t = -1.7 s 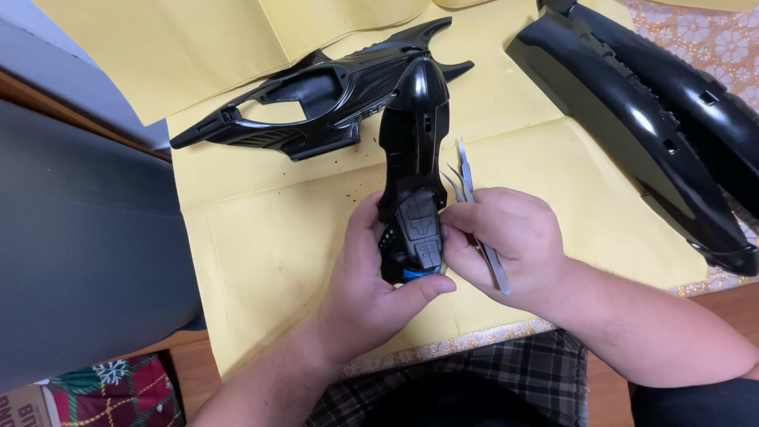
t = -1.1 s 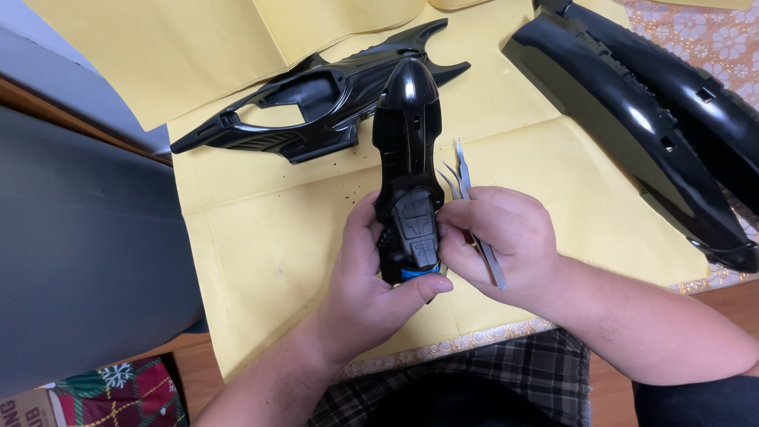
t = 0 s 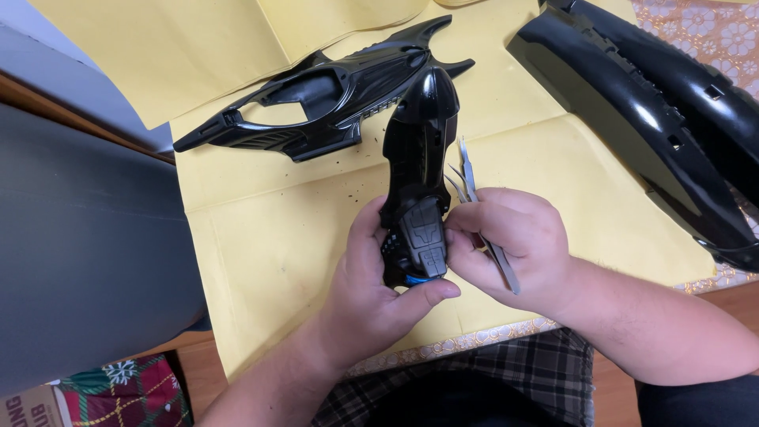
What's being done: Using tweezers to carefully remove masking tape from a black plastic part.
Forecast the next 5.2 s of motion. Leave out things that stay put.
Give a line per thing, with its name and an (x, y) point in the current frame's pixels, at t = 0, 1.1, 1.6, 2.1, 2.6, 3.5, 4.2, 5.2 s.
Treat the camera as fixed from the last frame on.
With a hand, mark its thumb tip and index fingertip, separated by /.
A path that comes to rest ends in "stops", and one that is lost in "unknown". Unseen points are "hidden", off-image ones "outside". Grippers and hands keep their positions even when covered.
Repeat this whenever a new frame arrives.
black plastic model part with two prongs and blue tape: (417, 196) (390, 168) (396, 167) (390, 192) (375, 197) (372, 199) (373, 198) (352, 201)
silver curved tweezers: (491, 243) (539, 204) (547, 178) (516, 186) (453, 194) (451, 189) (452, 193) (431, 235)
left hand: (451, 289)/(400, 199) (406, 263)/(377, 177) (370, 236)/(372, 167) (378, 244)/(381, 169) (376, 247)/(370, 181) (378, 248)/(372, 183) (379, 246)/(374, 187) (363, 226)/(359, 212)
right hand: (455, 227)/(454, 230) (504, 187)/(490, 196) (515, 165)/(499, 172) (492, 191)/(486, 187) (437, 194)/(432, 195) (429, 193)/(429, 189) (427, 196)/(430, 193) (412, 234)/(412, 226)

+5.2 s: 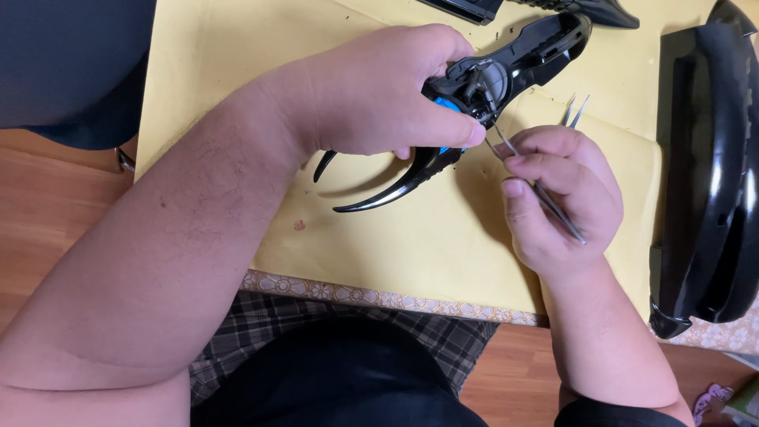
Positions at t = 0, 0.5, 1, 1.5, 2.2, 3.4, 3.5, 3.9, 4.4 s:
silver curved tweezers: (538, 191) (527, 198) (519, 202) (521, 197) stops
left hand: (475, 133)/(466, 110) (476, 129)/(468, 107) (476, 128)/(467, 108) (477, 124)/(466, 108) (474, 117)/(463, 107) stops
right hand: (514, 177)/(515, 168) (500, 183)/(500, 176) (494, 183)/(492, 179) (500, 172)/(497, 173) stops

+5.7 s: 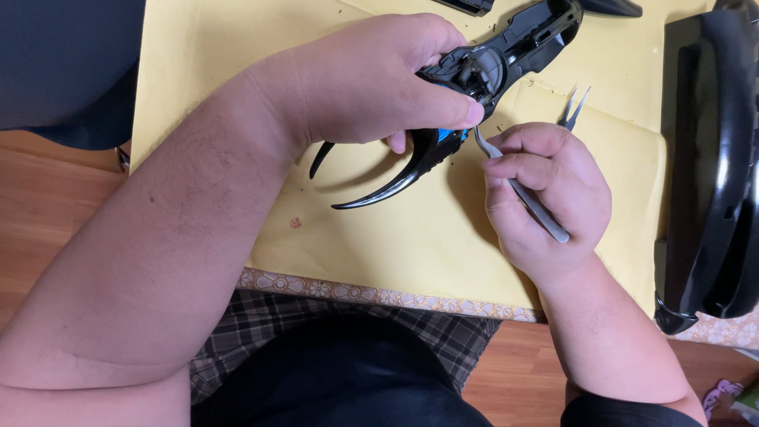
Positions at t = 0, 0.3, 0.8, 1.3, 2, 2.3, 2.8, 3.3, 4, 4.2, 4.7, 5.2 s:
black plastic model part with two prongs and blue tape: (473, 77) (473, 77) (474, 79) (473, 79) (475, 85) (500, 83) (556, 91) (550, 93) (552, 100) (549, 100) (551, 98) (549, 106)
silver curved tweezers: (519, 190) (521, 189) (518, 191) (520, 189) (597, 182) (658, 169) (586, 204) (572, 199) (563, 182) (569, 183) (566, 196) (554, 185)
left hand: (469, 111)/(454, 103) (471, 112)/(449, 104) (469, 111)/(451, 105) (467, 113)/(448, 105) (471, 118)/(480, 96) (482, 134)/(505, 65) (524, 180)/(546, 51) (527, 192)/(539, 59) (529, 190)/(546, 69) (528, 192)/(542, 70) (531, 188)/(548, 68) (523, 193)/(539, 77)
right hand: (495, 165)/(492, 169) (499, 165)/(495, 169) (493, 174)/(490, 176) (496, 169)/(493, 170) (587, 167)/(578, 149) (716, 223)/(629, 142) (534, 162)/(547, 151) (530, 156)/(533, 151) (549, 150)/(540, 160) (549, 149)/(544, 159) (524, 166)/(535, 144) (531, 154)/(528, 160)

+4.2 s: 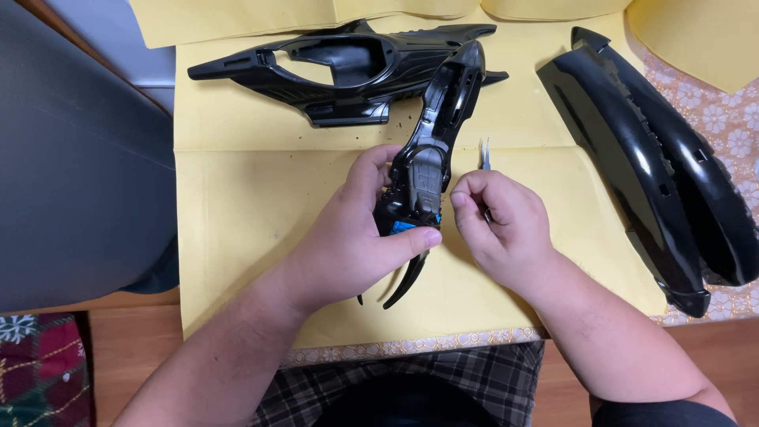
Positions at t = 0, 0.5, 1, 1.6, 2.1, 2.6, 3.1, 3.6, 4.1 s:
black plastic model part with two prongs and blue tape: (423, 173) (422, 172) (428, 175) (414, 155) (421, 164) (435, 164) (423, 146) (419, 140) (417, 136)
silver curved tweezers: (486, 215) (483, 226) (478, 219) (533, 184) (565, 151) (579, 170) (553, 176) (547, 189) (545, 188)
left hand: (435, 235)/(413, 156) (434, 233)/(414, 155) (435, 237)/(416, 160) (422, 215)/(411, 137) (437, 238)/(417, 164) (474, 220)/(452, 161) (464, 213)/(437, 142) (451, 203)/(435, 134) (451, 201)/(433, 131)
right hand: (462, 196)/(461, 203) (443, 215)/(445, 197) (453, 202)/(451, 207) (500, 181)/(503, 173) (655, 125)/(582, 143) (600, 177)/(574, 155) (554, 185)/(542, 155) (524, 204)/(541, 179) (518, 201)/(539, 176)

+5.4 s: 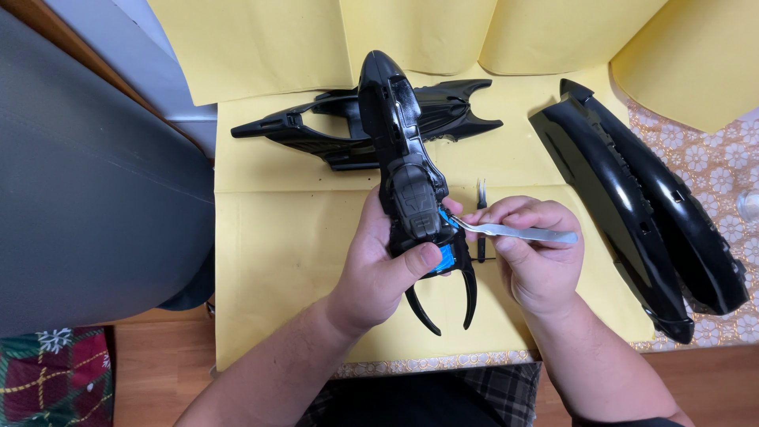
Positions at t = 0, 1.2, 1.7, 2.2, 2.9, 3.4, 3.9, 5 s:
right hand: (496, 240)/(512, 222) (499, 244)/(515, 226) (503, 239)/(517, 222) (507, 244)/(517, 223) (502, 241)/(513, 223) (501, 244)/(514, 224) (496, 242)/(512, 223) (518, 238)/(523, 219)

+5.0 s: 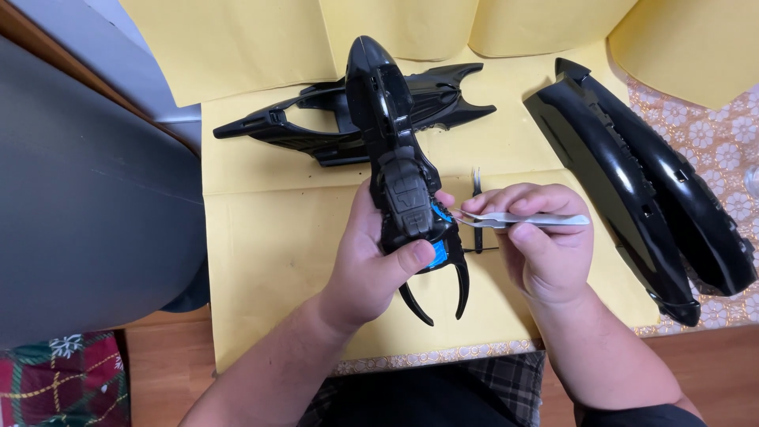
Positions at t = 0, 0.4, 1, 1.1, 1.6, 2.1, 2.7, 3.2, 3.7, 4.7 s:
left hand: (433, 245)/(412, 177) (426, 241)/(414, 178) (421, 237)/(410, 179) (422, 236)/(409, 178) (420, 237)/(410, 179) (422, 238)/(410, 180) stops
right hand: (513, 229)/(517, 209) (507, 233)/(514, 213) (499, 236)/(510, 216) (497, 236)/(508, 216) (504, 232)/(512, 212) (501, 235)/(509, 215) (505, 227)/(510, 208) (508, 225)/(511, 207) (503, 227)/(510, 207) (503, 229)/(509, 209)

